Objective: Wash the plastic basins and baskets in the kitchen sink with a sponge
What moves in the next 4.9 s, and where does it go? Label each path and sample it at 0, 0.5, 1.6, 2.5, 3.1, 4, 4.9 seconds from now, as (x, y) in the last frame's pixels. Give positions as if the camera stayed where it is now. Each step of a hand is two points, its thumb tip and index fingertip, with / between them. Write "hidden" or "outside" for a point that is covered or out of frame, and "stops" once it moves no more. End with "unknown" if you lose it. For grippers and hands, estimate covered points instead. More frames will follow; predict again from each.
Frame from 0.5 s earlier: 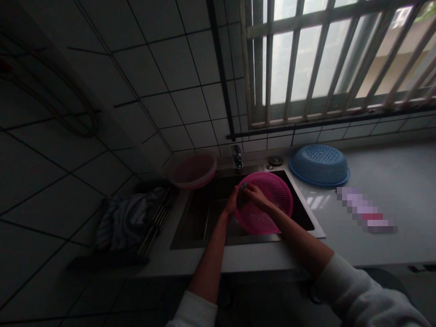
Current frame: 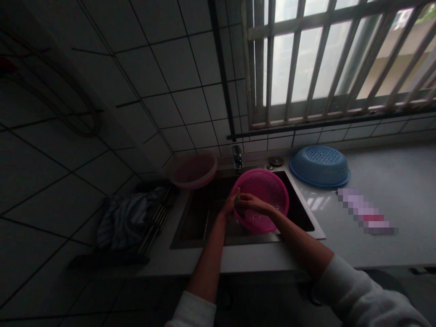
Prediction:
small dark scrubbing sponge: (238, 203) (238, 204) (239, 199) (244, 194) (238, 204) hidden (238, 204)
right hand: (238, 204)/(236, 202) (238, 204)/(237, 202) (240, 201)/(240, 199) (245, 195)/(244, 194) (239, 206)/(239, 205) unknown

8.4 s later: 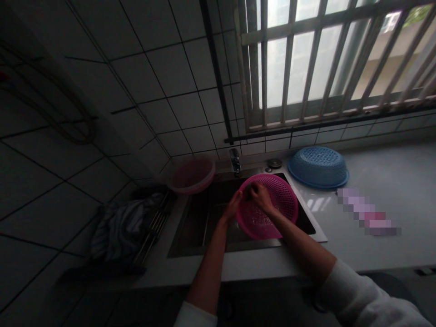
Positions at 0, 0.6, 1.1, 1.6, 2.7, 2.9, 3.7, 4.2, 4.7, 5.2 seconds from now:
bright pink perforated plastic basket: (267, 206) (267, 206) (265, 206) (265, 207) (266, 206) (259, 202) (266, 207) stops
small dark scrubbing sponge: (249, 192) (252, 187) (253, 186) (253, 187) (248, 193) (236, 207) (248, 195) (243, 200) (240, 209) (237, 210)
left hand: (242, 193)/(245, 190) (238, 191)/(246, 189) (238, 190)/(247, 190) (239, 189)/(245, 188) (239, 192)/(243, 191) (237, 192)/(240, 191) (239, 192)/(246, 190) (236, 190)/(248, 193) (235, 190)/(248, 197) (234, 191)/(249, 201)
right hand: (249, 191)/(248, 191) (249, 187)/(248, 187) (250, 186)/(250, 187) (251, 185)/(252, 186) (245, 191)/(245, 191) (236, 211)/(237, 211) (248, 192)/(247, 193) (244, 198)/(243, 198) (237, 208)/(239, 209) (237, 211)/(239, 213)

